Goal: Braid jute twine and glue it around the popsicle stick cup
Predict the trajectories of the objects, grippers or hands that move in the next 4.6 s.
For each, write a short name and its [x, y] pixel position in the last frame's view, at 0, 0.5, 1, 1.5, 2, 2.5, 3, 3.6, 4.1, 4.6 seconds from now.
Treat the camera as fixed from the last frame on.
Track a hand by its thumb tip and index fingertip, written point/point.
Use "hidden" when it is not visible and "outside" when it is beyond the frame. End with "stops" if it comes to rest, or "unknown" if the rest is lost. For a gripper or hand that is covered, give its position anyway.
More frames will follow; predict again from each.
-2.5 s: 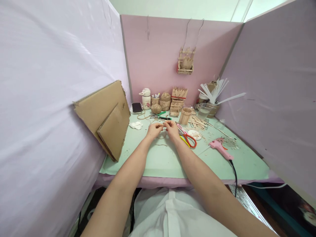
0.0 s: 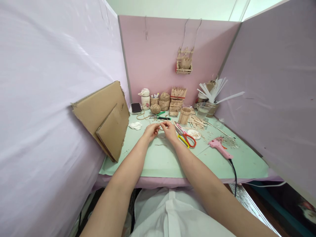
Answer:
jute twine strands: [160, 126] [163, 127] [167, 129] [165, 127] [164, 126] [168, 129] [162, 124] stops
left hand: [161, 124]/[160, 126] [162, 128]/[163, 129] [167, 130]/[167, 131] [165, 127]/[167, 123] [165, 128]/[166, 128] [168, 131]/[169, 131] [161, 125]/[162, 124] [160, 126]/[163, 126] [162, 126]/[164, 127] [163, 126]/[163, 131]
right hand: [161, 123]/[160, 125] [165, 122]/[164, 124] [171, 118]/[170, 122] [167, 119]/[163, 124] [165, 122]/[165, 123] [173, 118]/[173, 121] [165, 125]/[162, 122] [163, 124]/[162, 126] [163, 123]/[163, 125] [163, 123]/[163, 124]

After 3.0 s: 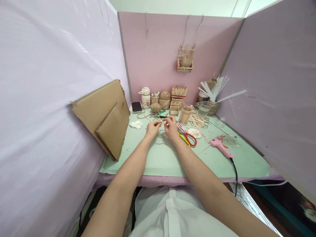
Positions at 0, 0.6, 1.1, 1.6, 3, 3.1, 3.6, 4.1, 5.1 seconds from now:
jute twine strands: [162, 123] [163, 124] [163, 124] [164, 125] [163, 124] [163, 124] [163, 123] [162, 124] [168, 128]
left hand: [161, 123]/[163, 123] [161, 125]/[163, 125] [163, 125]/[164, 126] [164, 125]/[163, 130] [163, 124]/[162, 127] [163, 124]/[162, 127] [163, 123]/[163, 124] [161, 123]/[160, 124] [168, 129]/[167, 129]
right hand: [166, 124]/[162, 120] [163, 122]/[162, 125] [164, 122]/[164, 124] [164, 122]/[164, 123] [163, 123]/[165, 121] [163, 122]/[165, 121] [163, 123]/[164, 122] [162, 122]/[162, 123] [172, 117]/[172, 121]

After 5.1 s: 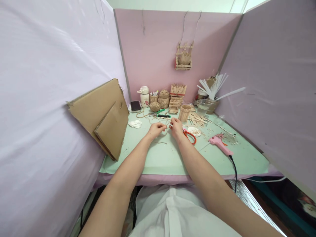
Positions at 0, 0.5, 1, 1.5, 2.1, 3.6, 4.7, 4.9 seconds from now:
jute twine strands: [166, 126] [165, 125] [164, 125] [167, 126] [166, 123] [163, 122] stops
left hand: [167, 127]/[166, 128] [166, 124]/[167, 123] [165, 124]/[166, 123] [168, 127]/[168, 128] [164, 123]/[165, 124] [162, 125]/[164, 125] [161, 122]/[161, 123] [160, 122]/[160, 123]
right hand: [171, 116]/[171, 119] [172, 114]/[169, 119] [165, 117]/[163, 123] [169, 116]/[169, 120] [170, 118]/[168, 121] [163, 120]/[163, 123] [163, 121]/[163, 122] [164, 122]/[163, 121]

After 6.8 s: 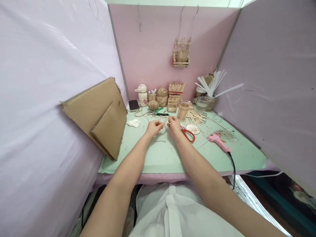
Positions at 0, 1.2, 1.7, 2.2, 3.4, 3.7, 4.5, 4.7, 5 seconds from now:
left hand: [165, 124]/[163, 126] [166, 126]/[166, 127] [160, 121]/[161, 120] stops
right hand: [169, 115]/[169, 118] [173, 112]/[171, 116] [165, 115]/[164, 120] [162, 122]/[158, 118] [162, 118]/[163, 119] stops

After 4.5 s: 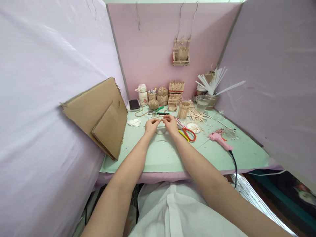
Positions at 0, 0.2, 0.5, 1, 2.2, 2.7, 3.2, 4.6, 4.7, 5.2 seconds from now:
jute twine strands: [161, 120] [161, 120] [161, 120] [160, 120] [161, 120] [166, 122] [164, 122] [160, 122] [162, 122] [167, 124]
left hand: [160, 121]/[161, 121] [159, 120]/[161, 121] [161, 120]/[161, 120] [158, 120]/[159, 120] [161, 120]/[161, 122] [165, 122]/[164, 124] [163, 119]/[163, 120] [160, 118]/[160, 118] [163, 119]/[162, 120] [167, 125]/[167, 126]
right hand: [162, 118]/[163, 117] [162, 120]/[163, 118] [163, 119]/[164, 118] [163, 120]/[161, 119] [161, 118]/[161, 121] [170, 113]/[171, 116] [170, 112]/[167, 116] [163, 116]/[159, 121] [163, 116]/[160, 121] [169, 113]/[167, 117]

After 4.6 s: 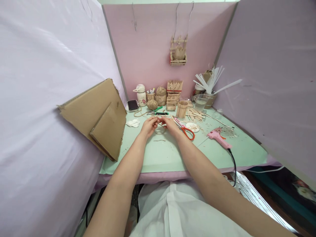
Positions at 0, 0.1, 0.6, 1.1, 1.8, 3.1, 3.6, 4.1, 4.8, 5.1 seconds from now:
jute twine strands: [159, 122] [161, 122] [165, 124] [166, 123] [159, 120] stops
left hand: [158, 118]/[158, 118] [161, 119]/[161, 120] [166, 124]/[166, 126] [165, 123]/[165, 123] [158, 121]/[160, 121] [161, 121]/[161, 123] [159, 121]/[159, 122] stops
right hand: [161, 116]/[158, 121] [162, 116]/[159, 121] [168, 113]/[166, 116] [169, 113]/[166, 119] [160, 120]/[158, 120] [161, 118]/[162, 119] [161, 119]/[161, 117] [161, 119]/[162, 116] stops

